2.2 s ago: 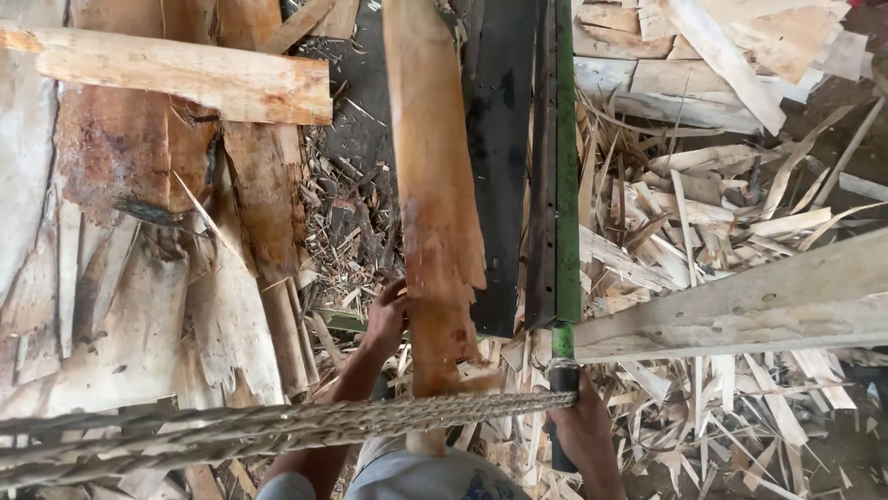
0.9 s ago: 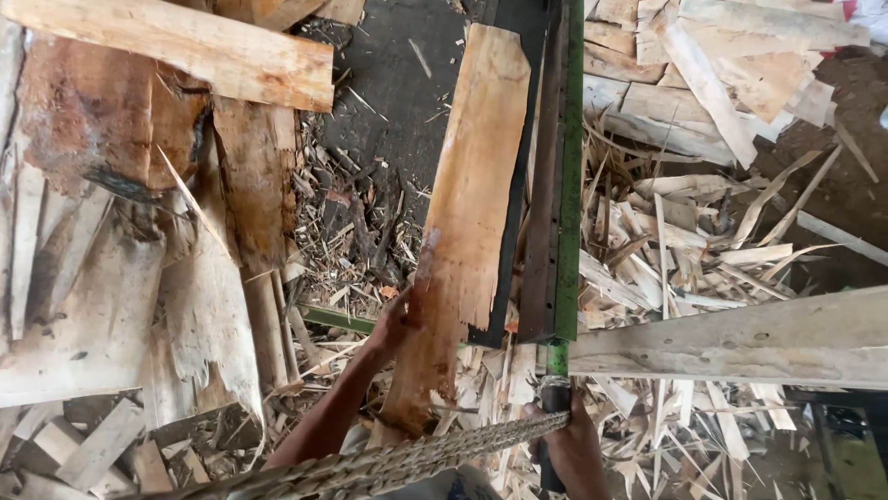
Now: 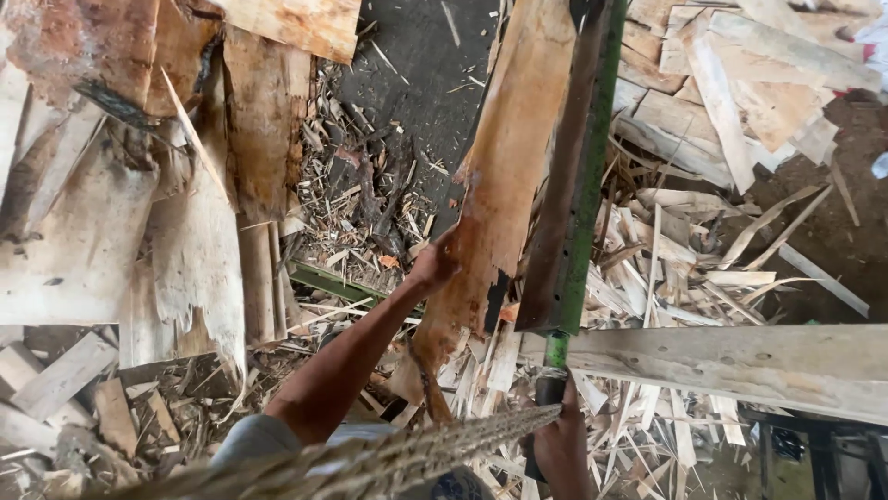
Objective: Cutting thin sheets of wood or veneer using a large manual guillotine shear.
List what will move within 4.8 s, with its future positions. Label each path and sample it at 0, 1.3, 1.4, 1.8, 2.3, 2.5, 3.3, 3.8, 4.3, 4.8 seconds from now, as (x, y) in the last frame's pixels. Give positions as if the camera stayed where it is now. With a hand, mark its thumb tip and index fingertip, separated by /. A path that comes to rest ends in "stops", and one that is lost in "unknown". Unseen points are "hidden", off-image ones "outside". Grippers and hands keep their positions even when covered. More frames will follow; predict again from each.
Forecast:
long tan veneer strip: (499, 187) (505, 179) (502, 176) (510, 175) (509, 177) (503, 154) (462, 164) (449, 147) (424, 61) (299, 160)
green guillotine blade lever: (574, 194) (567, 208) (555, 203) (590, 199) (600, 196) (599, 200) (601, 212) (594, 188) (586, 194) (592, 198)
left hand: (454, 265)/(456, 225) (451, 255)/(455, 231) (460, 267)/(458, 231) (479, 231)/(476, 226) (487, 204)/(490, 198) (482, 172)/(485, 166) (450, 164)/(440, 172) (442, 150)/(440, 152) (439, 110)/(435, 108) (416, 205)/(412, 208)
right hand: (528, 398)/(543, 372) (502, 401)/(520, 385) (489, 395)/(505, 383) (531, 401)/(545, 394) (540, 410)/(560, 395) (539, 410)/(557, 398) (542, 412)/(559, 404) (531, 417)/(556, 396) (525, 417)/(554, 394) (533, 402)/(552, 393)

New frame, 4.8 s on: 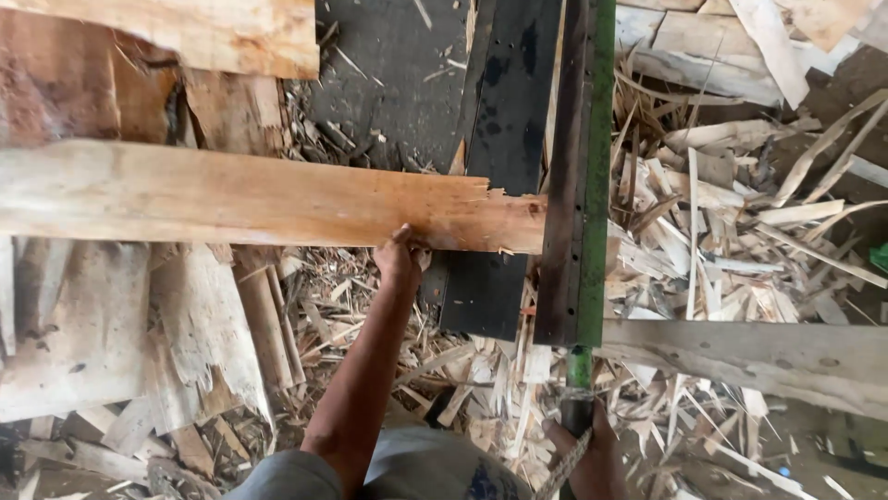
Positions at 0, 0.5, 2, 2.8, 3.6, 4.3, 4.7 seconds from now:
long tan veneer strip: (271, 201) (279, 200) (276, 213) (308, 301) outside hidden hidden
green guillotine blade lever: (580, 194) (572, 187) (571, 183) (621, 100) stops
left hand: (401, 223)/(398, 226) (390, 234)/(382, 231) (406, 246)/(399, 243) (358, 338)/(356, 330) outside (48, 481)/(59, 453) (190, 415)/(199, 394)
right hand: (547, 421)/(568, 405) (546, 424)/(571, 395) (543, 423)/(557, 412) (529, 395)/(530, 378) unknown

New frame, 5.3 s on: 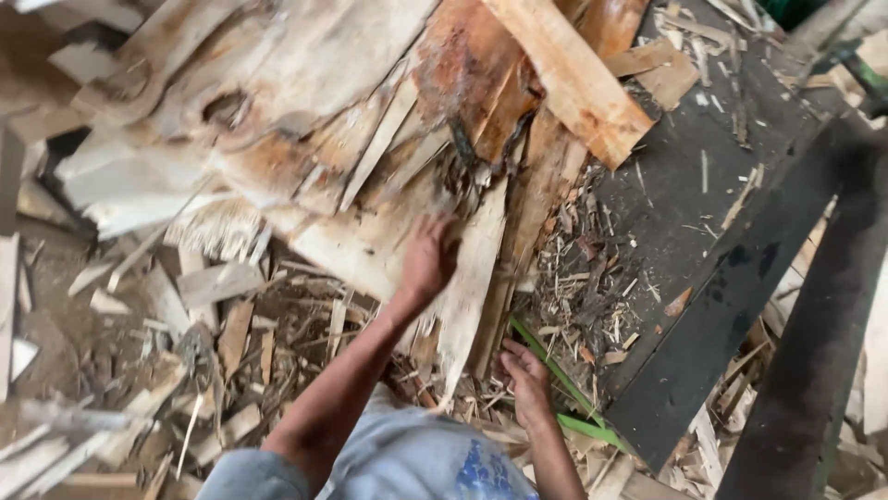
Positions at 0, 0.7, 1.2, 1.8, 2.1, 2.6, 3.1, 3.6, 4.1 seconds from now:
tapered veneer strip with jagged tip: (562, 69) (562, 69) (566, 56) (574, 110) (526, 188) (490, 271) (486, 307) (659, 423) (705, 452)
left hand: (457, 244)/(457, 223) (465, 201)/(447, 166) (455, 208)/(434, 169) (461, 202)/(441, 166) (473, 202)/(458, 170) (458, 350)/(449, 343) (455, 397)/(470, 378) (551, 469)/(550, 465) outside
right hand: (504, 359)/(502, 348) (607, 203)/(621, 204) (633, 155)/(666, 159) (611, 237)/(630, 228) (534, 332)/(567, 314) (506, 434)/(511, 407) (496, 433)/(445, 419) outside outside

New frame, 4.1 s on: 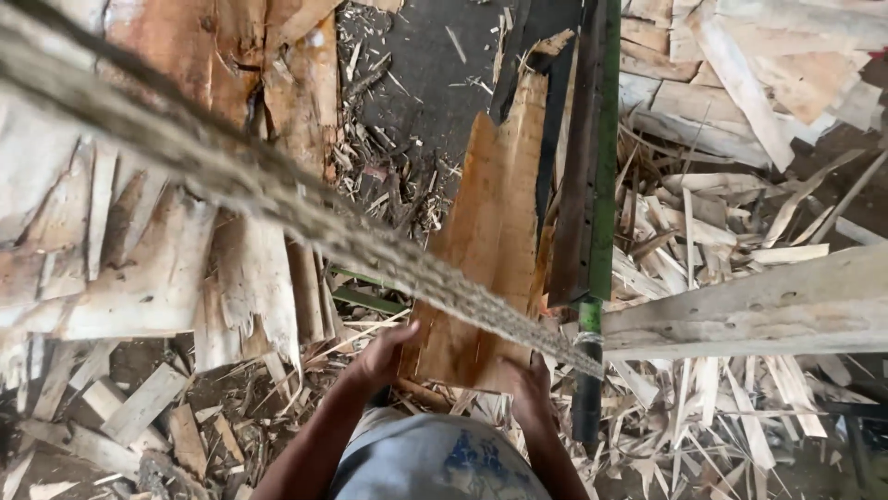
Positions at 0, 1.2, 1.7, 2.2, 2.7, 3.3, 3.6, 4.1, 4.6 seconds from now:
tapered veneer strip with jagged tip: (493, 243) (512, 163) (503, 157) (487, 170) (431, 223) (426, 193) (426, 182) (404, 134) (434, 152)
green guillotine blade lever: (590, 160) (578, 148) (569, 156) (568, 159) (572, 140) (569, 144) (570, 141) (578, 156) (595, 155)
left hand: (425, 327)/(438, 335) (465, 245)/(465, 237) (466, 244)/(462, 240) (438, 267)/(434, 258) (341, 271)/(338, 253) (380, 246)/(390, 259) (368, 217)/(371, 226) (346, 145)/(333, 142) (365, 140)/(353, 140)
right hand: (503, 359)/(510, 349) (553, 349)/(576, 320) (550, 345)/(566, 324) (548, 346)/(558, 330) (559, 336)/(569, 325) (556, 337)/(565, 330) (557, 347)/(566, 328) (553, 341)/(573, 331) (578, 335)/(587, 331)

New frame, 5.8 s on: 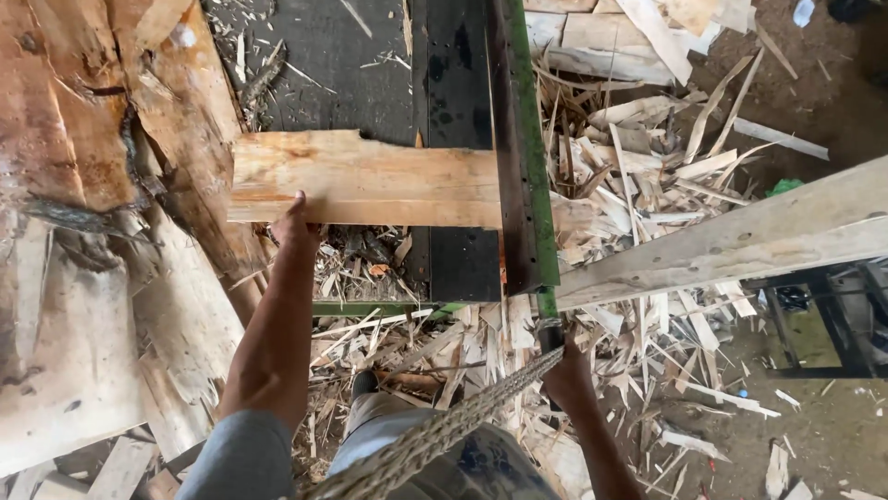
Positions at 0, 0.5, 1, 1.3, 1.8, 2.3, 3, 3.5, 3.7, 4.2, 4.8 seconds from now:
tapered veneer strip with jagged tip: (375, 183) (371, 182) (397, 180) (397, 180) (397, 180) (348, 181) (442, 170) (424, 212) (431, 202) (444, 174) (441, 167)
green guillotine blade lever: (520, 146) (517, 157) (535, 151) (584, 128) (514, 156) (513, 154) (543, 148) (531, 144) (521, 142) (505, 143) (504, 131)
left hand: (298, 193)/(300, 202) (303, 195)/(304, 205) (603, 337)/(618, 329) (677, 336)/(702, 330) (532, 329)/(531, 320) (363, 197)/(365, 212) (410, 159)/(404, 126) (396, 243)/(383, 222) (399, 225)/(386, 196) (424, 210)/(402, 168) (422, 207)/(401, 166)
right hand: (538, 357)/(546, 343) (534, 363)/(552, 341) (553, 350)/(562, 341) (603, 336)/(602, 324) (529, 377)/(531, 369) (533, 371)/(536, 360) (537, 370)/(543, 368) (533, 361)/(545, 351) (531, 362)/(542, 353) (527, 358)/(543, 341) (545, 351)/(555, 332)

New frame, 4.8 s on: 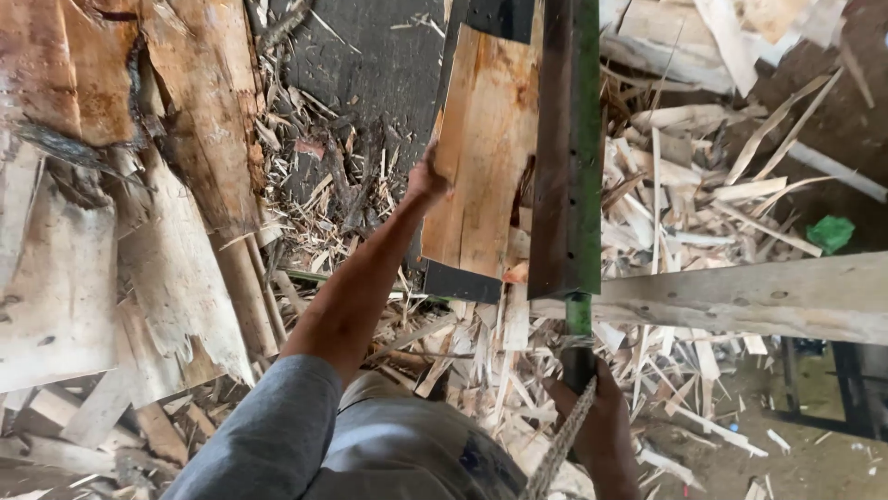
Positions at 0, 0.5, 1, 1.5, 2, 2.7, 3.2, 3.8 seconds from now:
tapered veneer strip with jagged tip: (480, 156) (473, 157) (453, 182) (401, 254) (196, 294) hidden hidden hidden
green guillotine blade lever: (569, 153) (551, 159) (579, 169) (567, 180) (523, 147) stops
left hand: (449, 193)/(436, 143) (442, 190)/(429, 150) (414, 215)/(407, 192) (368, 287)/(367, 263) (276, 345)/(268, 318) outside outside (114, 430)/(119, 396)
right hand: (548, 385)/(563, 366) (508, 374)/(522, 362) (518, 387)/(526, 373) (511, 382)/(518, 376) (423, 362)/(417, 344) outside (98, 436)/(102, 412) (217, 405)/(228, 375)

